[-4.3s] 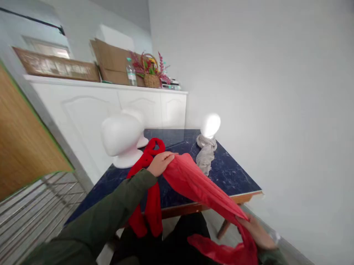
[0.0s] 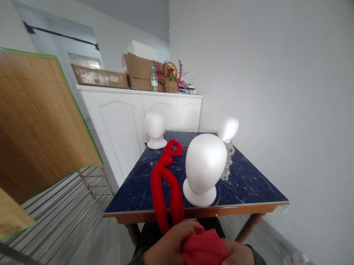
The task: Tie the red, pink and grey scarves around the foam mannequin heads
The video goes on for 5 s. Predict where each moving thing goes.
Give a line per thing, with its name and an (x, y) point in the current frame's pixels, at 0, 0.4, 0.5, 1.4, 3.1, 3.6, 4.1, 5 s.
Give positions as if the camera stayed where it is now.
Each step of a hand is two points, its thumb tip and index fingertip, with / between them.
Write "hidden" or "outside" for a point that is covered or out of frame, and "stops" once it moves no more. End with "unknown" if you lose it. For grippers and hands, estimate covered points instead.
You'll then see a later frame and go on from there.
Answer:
pink scarf: (205, 247) (195, 252) (190, 249) (177, 216) (196, 166) (203, 118) (177, 164) (203, 211)
left hand: outside/(207, 236) (178, 250)/(168, 247) (172, 255)/(173, 244) (117, 231)/(139, 223) (195, 95)/(204, 102) unknown
right hand: outside outside/(202, 254) (217, 263)/(202, 247) outside/(218, 264) (236, 263)/(224, 251) (242, 118)/(236, 120) (221, 168)/(219, 169) (210, 197)/(212, 192)

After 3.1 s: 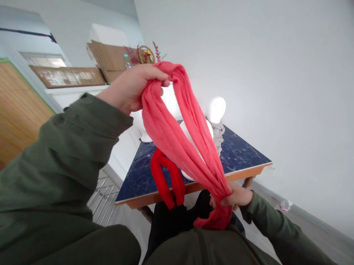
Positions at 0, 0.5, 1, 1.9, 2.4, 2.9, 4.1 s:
pink scarf: (180, 144) (185, 102) (170, 150) (199, 183) (195, 183) (195, 183) (200, 171)
right hand: (223, 208)/(215, 204) (221, 95)/(217, 98) (211, 146)/(210, 148) (203, 171)/(205, 167) (198, 178)/(202, 168) (204, 177)/(203, 167) unknown

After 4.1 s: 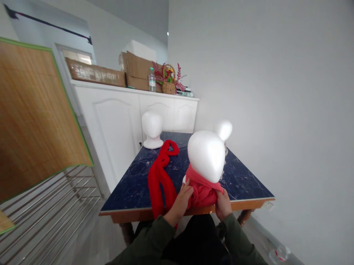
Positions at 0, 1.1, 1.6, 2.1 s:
pink scarf: (203, 193) (236, 170) (232, 167) (230, 164)
white foam mannequin head: (206, 158) (254, 147) (246, 146) (239, 145)
left hand: (194, 190)/(197, 189) (196, 192)/(198, 192) (196, 198)/(200, 194) (189, 192)/(191, 188)

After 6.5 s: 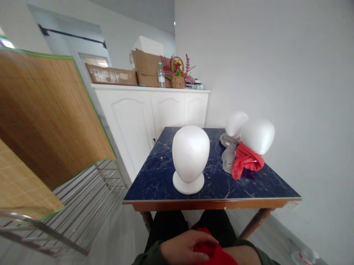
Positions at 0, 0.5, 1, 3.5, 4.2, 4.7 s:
red scarf: (213, 250) (203, 247) (213, 225) (196, 194) (197, 194) (187, 192)
left hand: (208, 263)/(219, 245) (186, 264)/(186, 251) (145, 209)/(153, 200) unknown

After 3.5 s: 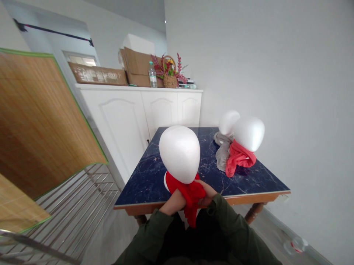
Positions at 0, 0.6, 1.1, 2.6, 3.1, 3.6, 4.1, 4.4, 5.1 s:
red scarf: (190, 194) (191, 195) (182, 193) (177, 196) (212, 195) (246, 186) (247, 188) stops
white foam mannequin head: (180, 155) (180, 155) (180, 155) (178, 155) (227, 158) (259, 152) (265, 155) stops
right hand: (192, 180)/(185, 185) (197, 180)/(197, 188) (189, 193)/(197, 180) (197, 178)/(194, 175) unknown

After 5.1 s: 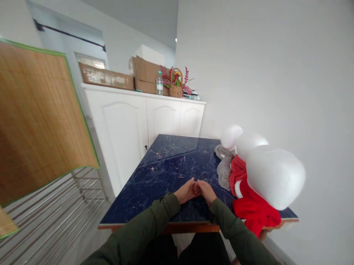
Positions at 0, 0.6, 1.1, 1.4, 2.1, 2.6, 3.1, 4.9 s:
red scarf: (255, 210) (255, 210) (255, 210) (255, 210) (255, 210) (255, 210) (255, 210) (250, 218)
white foam mannequin head: (274, 177) (274, 177) (274, 177) (274, 177) (274, 177) (274, 177) (274, 177) (255, 174)
right hand: (198, 180)/(196, 188) (188, 171)/(181, 183) (185, 176)/(182, 184) (185, 176)/(182, 185) (185, 177)/(182, 185) (185, 176)/(182, 185) (185, 176)/(182, 185) (264, 206)/(264, 202)

